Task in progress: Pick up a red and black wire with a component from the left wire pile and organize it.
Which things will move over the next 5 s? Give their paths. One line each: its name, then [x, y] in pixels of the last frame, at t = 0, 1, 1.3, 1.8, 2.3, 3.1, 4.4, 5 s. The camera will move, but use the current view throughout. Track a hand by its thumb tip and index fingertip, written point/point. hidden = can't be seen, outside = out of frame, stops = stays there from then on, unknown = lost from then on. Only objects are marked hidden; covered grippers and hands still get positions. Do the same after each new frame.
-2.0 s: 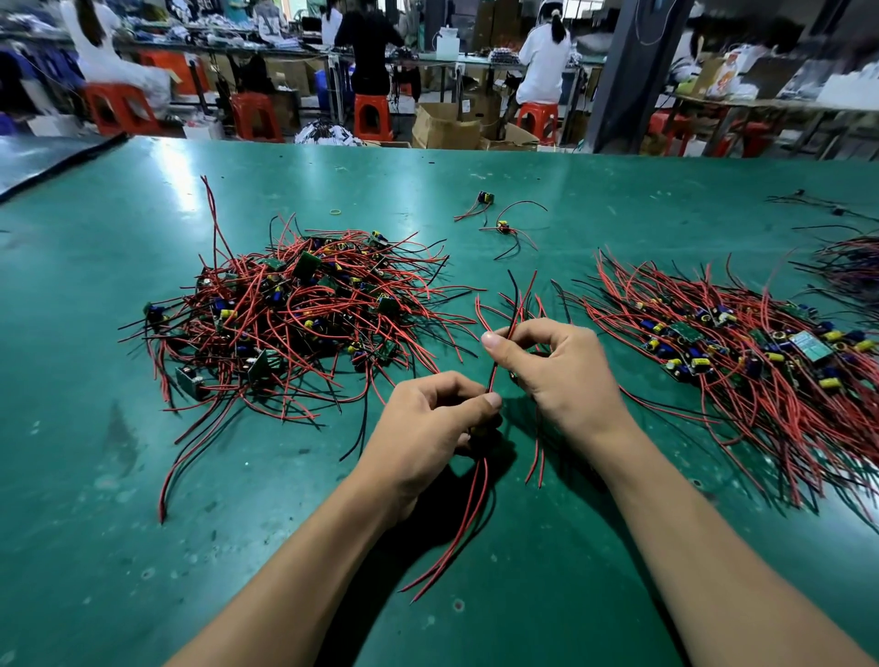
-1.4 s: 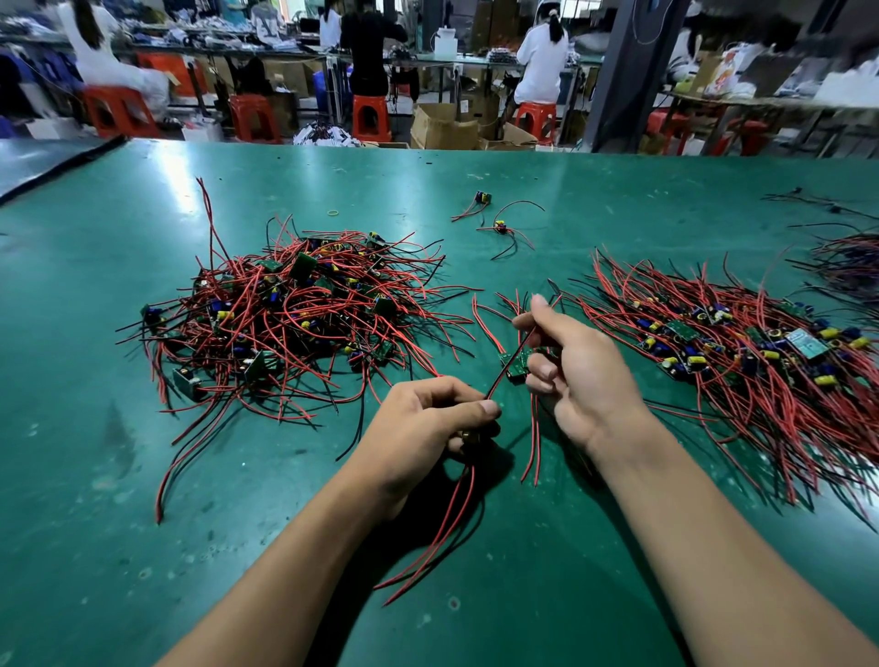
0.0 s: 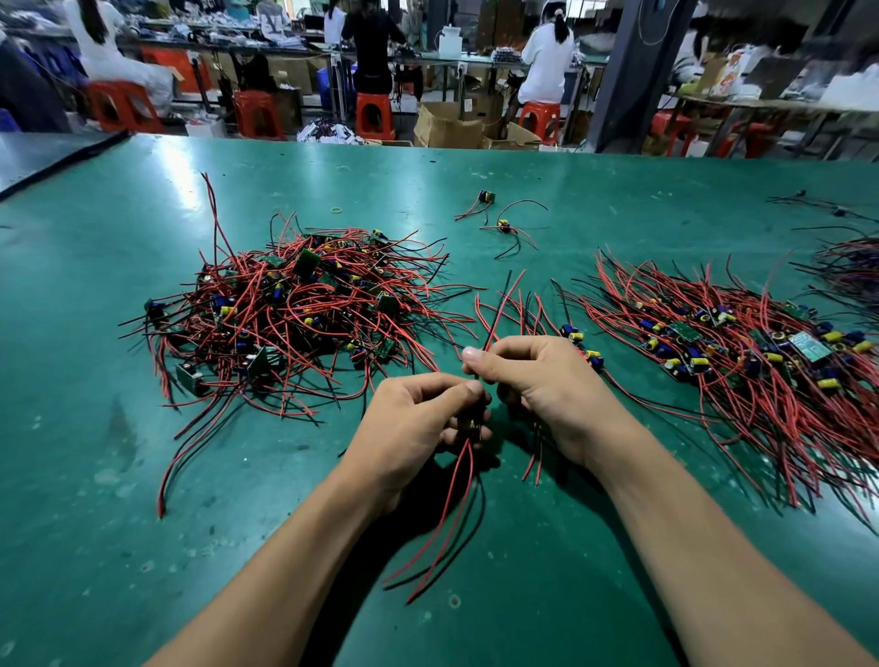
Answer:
small circuit board with red and black wires: [470, 424] [480, 447] [475, 431] [442, 381] [437, 366] [471, 350] [485, 405] [473, 424]
left hand: [478, 388]/[490, 404] [499, 423]/[503, 441] [489, 399]/[498, 415] [449, 347]/[456, 345] [444, 333]/[425, 326] [441, 339]/[461, 352] [479, 405]/[476, 387] [484, 410]/[486, 414]
right hand: [462, 353]/[476, 377] [542, 294]/[555, 325] [549, 279]/[532, 315] [478, 355]/[476, 354] [421, 372]/[431, 375] [477, 323]/[454, 345] [468, 355]/[472, 361] [454, 379]/[490, 389]

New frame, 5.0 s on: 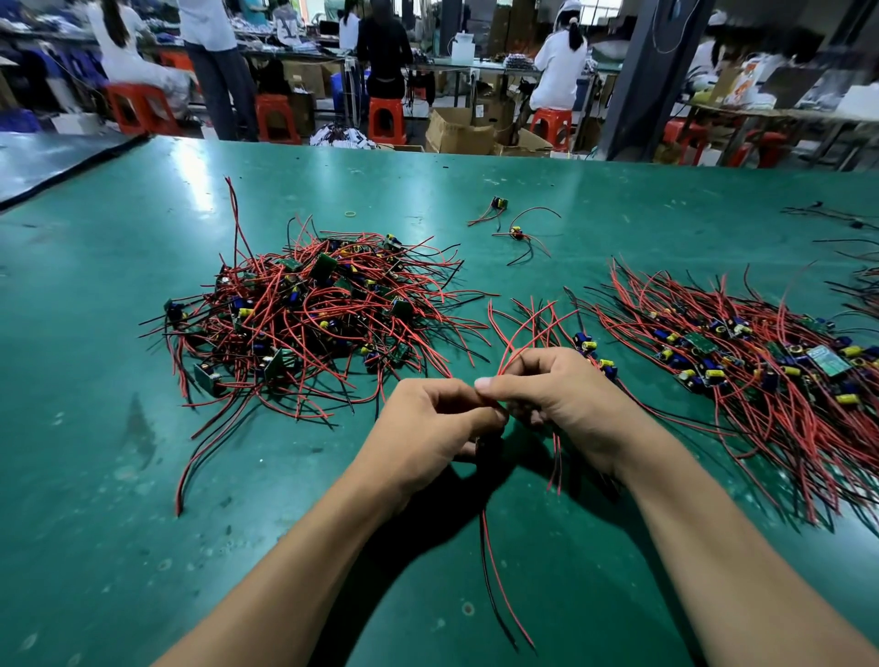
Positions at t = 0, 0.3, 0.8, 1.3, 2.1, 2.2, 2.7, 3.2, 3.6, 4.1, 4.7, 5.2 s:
small circuit board with red and black wires: [488, 430] [483, 429] [488, 440] [485, 458] [483, 461] [485, 458] [475, 432] [485, 467] [483, 480] [491, 449] [484, 392] [570, 358]
left hand: [498, 417]/[500, 421] [487, 398]/[496, 405] [498, 411]/[512, 427] [505, 421]/[514, 441] [502, 423]/[511, 443] [501, 419]/[511, 440] [485, 403]/[495, 421] [505, 427]/[510, 444] [507, 448]/[509, 465] [495, 412]/[506, 429] [444, 346]/[478, 366] [473, 395]/[483, 387]
right hand: [469, 385]/[505, 396] [476, 371]/[477, 380] [486, 367]/[495, 380] [525, 315]/[535, 344] [556, 296]/[554, 325] [555, 288]/[538, 321] [470, 367]/[465, 381] [505, 331]/[504, 351] [525, 324]/[523, 328] [538, 322]/[543, 322] [460, 398]/[484, 374] [531, 348]/[549, 335]

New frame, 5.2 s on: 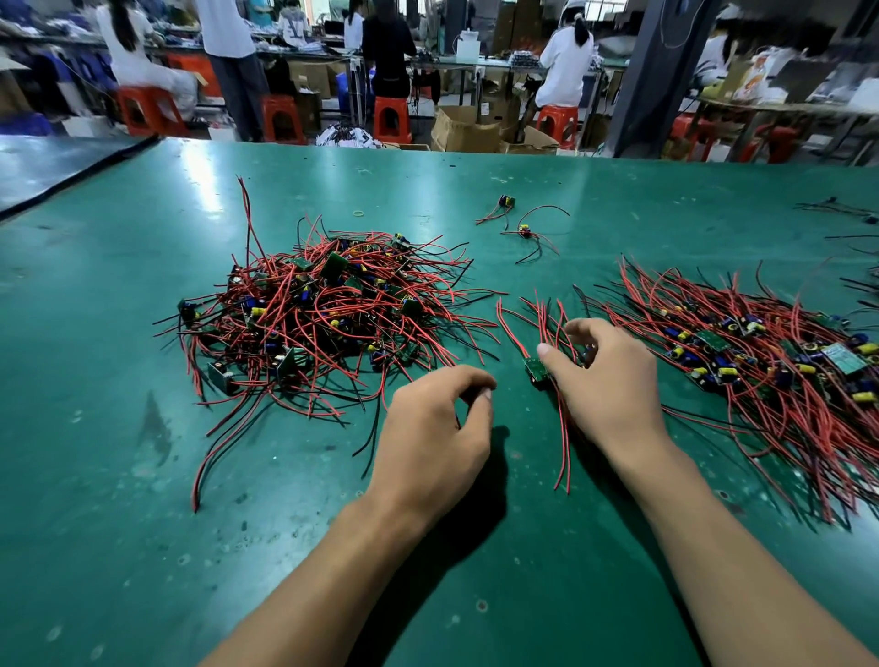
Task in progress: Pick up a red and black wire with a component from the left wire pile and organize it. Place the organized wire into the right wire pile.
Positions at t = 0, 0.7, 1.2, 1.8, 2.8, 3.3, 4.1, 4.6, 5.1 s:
small circuit board with red and black wires: hidden hidden [418, 365] [405, 377] [466, 393] [533, 326] [473, 368] [478, 378] [493, 395]
left hand: [486, 393]/[495, 386] [492, 391]/[495, 386] [433, 369]/[431, 352] [401, 377]/[402, 367] [427, 385]/[442, 381] [432, 366]/[441, 367] [481, 379]/[480, 370] [487, 393]/[476, 382] [500, 385]/[497, 387]
right hand: [542, 346]/[560, 333] [487, 393]/[481, 383] [454, 409]/[456, 394] [468, 395]/[469, 385] [458, 402]/[466, 384] [541, 307]/[512, 325] [464, 358]/[479, 365] [485, 345]/[483, 366] [479, 346]/[489, 365]

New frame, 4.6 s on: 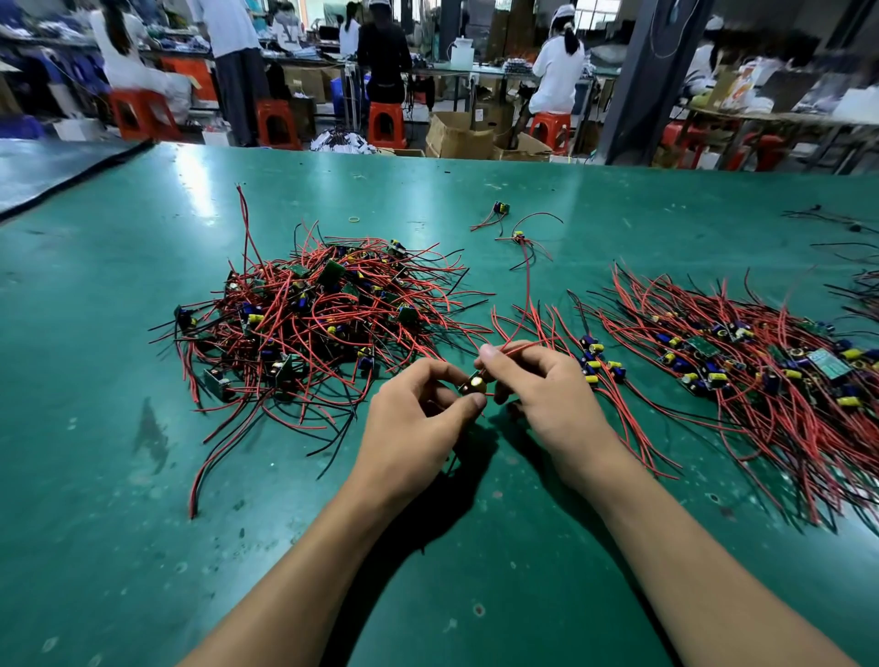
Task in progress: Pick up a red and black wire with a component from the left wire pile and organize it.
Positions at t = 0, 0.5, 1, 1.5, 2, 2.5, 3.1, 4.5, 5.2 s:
small circuit board with red and black wires: [474, 384] [488, 400] [474, 400] [468, 405] [474, 416] [470, 414] [463, 413] [460, 417] [455, 415]
left hand: [483, 398]/[471, 387] [495, 390]/[492, 393] [476, 382]/[490, 390] [476, 387]/[490, 392] [484, 400]/[494, 404] [480, 394]/[495, 403] [478, 393]/[490, 405] [481, 398]/[493, 413] [473, 394]/[484, 409]
right hand: [480, 351]/[479, 372] [475, 352]/[485, 371] [477, 365]/[472, 367] [480, 366]/[477, 368] [474, 372]/[474, 380] [473, 370]/[485, 380] [531, 330]/[552, 338] [521, 333]/[543, 334] [549, 314]/[561, 336]

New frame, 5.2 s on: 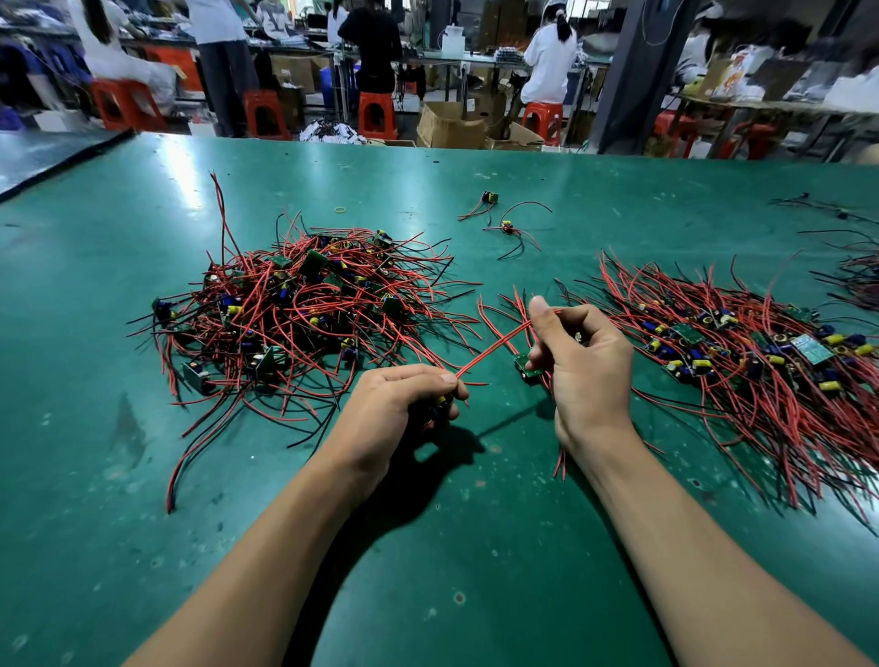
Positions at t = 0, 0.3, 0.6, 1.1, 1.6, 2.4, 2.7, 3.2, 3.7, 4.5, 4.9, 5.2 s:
small circuit board with red and black wires: [438, 404] [435, 400] [441, 404] [444, 400] [454, 400] [457, 413] [447, 410] [449, 401] [397, 340] [370, 318] [414, 328] [469, 373]
left hand: [456, 384]/[466, 398] [450, 377]/[463, 390] [456, 383]/[466, 395] [457, 375]/[469, 385] [463, 385]/[477, 394] [472, 392]/[482, 404] [460, 389]/[470, 398] [462, 375]/[469, 388] [382, 321]/[422, 312] [386, 317]/[408, 326] [430, 344]/[449, 365] [473, 383]/[485, 408]
right hand: [533, 302]/[544, 324] [541, 301]/[539, 323] [544, 302]/[552, 327] [524, 301]/[505, 322] [452, 358]/[440, 383] [512, 321]/[527, 325] [526, 309]/[533, 313] [548, 303]/[535, 314] [510, 335]/[513, 332] [451, 418]/[448, 418] [452, 370]/[445, 399] [462, 347]/[460, 354]

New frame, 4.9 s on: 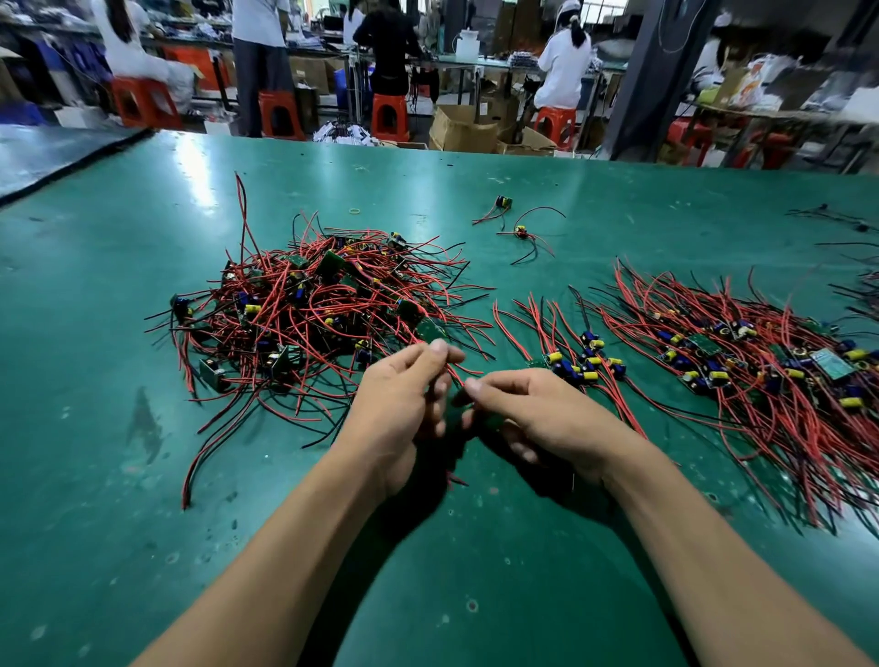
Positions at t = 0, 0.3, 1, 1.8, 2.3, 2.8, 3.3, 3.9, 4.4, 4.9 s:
small circuit board with red and black wires: [430, 331] [483, 378] [487, 370] [500, 388] [502, 399] [503, 402] [492, 390] [461, 361] [517, 329] [592, 343]
left hand: [445, 348]/[464, 370] [488, 389]/[499, 414] [493, 373]/[505, 402] [505, 404]/[510, 423] [507, 414]/[511, 433] [509, 416]/[510, 435] [498, 403]/[502, 421] [435, 326]/[487, 376] [445, 334]/[500, 374] [415, 340]/[404, 390]
right hand: [466, 375]/[458, 404] [478, 352]/[475, 359] [490, 348]/[498, 354] [555, 309]/[543, 324] [569, 319]/[577, 316] [580, 319]/[574, 313] [585, 307]/[575, 319] [472, 347]/[478, 354] [516, 331]/[515, 329] [557, 331]/[567, 312]

